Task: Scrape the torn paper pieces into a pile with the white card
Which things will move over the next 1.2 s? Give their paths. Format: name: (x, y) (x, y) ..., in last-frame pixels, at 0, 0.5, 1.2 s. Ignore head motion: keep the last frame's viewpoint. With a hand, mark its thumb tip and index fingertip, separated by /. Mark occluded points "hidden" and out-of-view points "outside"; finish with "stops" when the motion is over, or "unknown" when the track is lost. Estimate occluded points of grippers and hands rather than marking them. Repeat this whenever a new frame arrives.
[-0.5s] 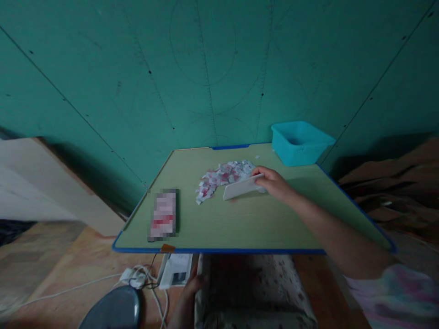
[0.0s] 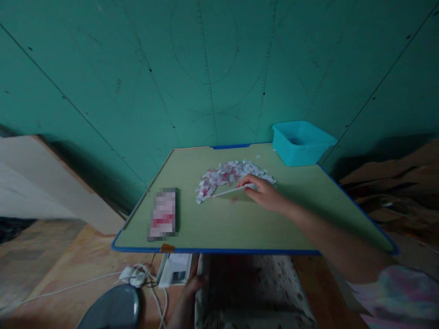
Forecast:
white card: (232, 191) (238, 185) (247, 184)
right hand: (246, 189)/(241, 188) (253, 183)/(249, 181) (257, 178)/(256, 175)

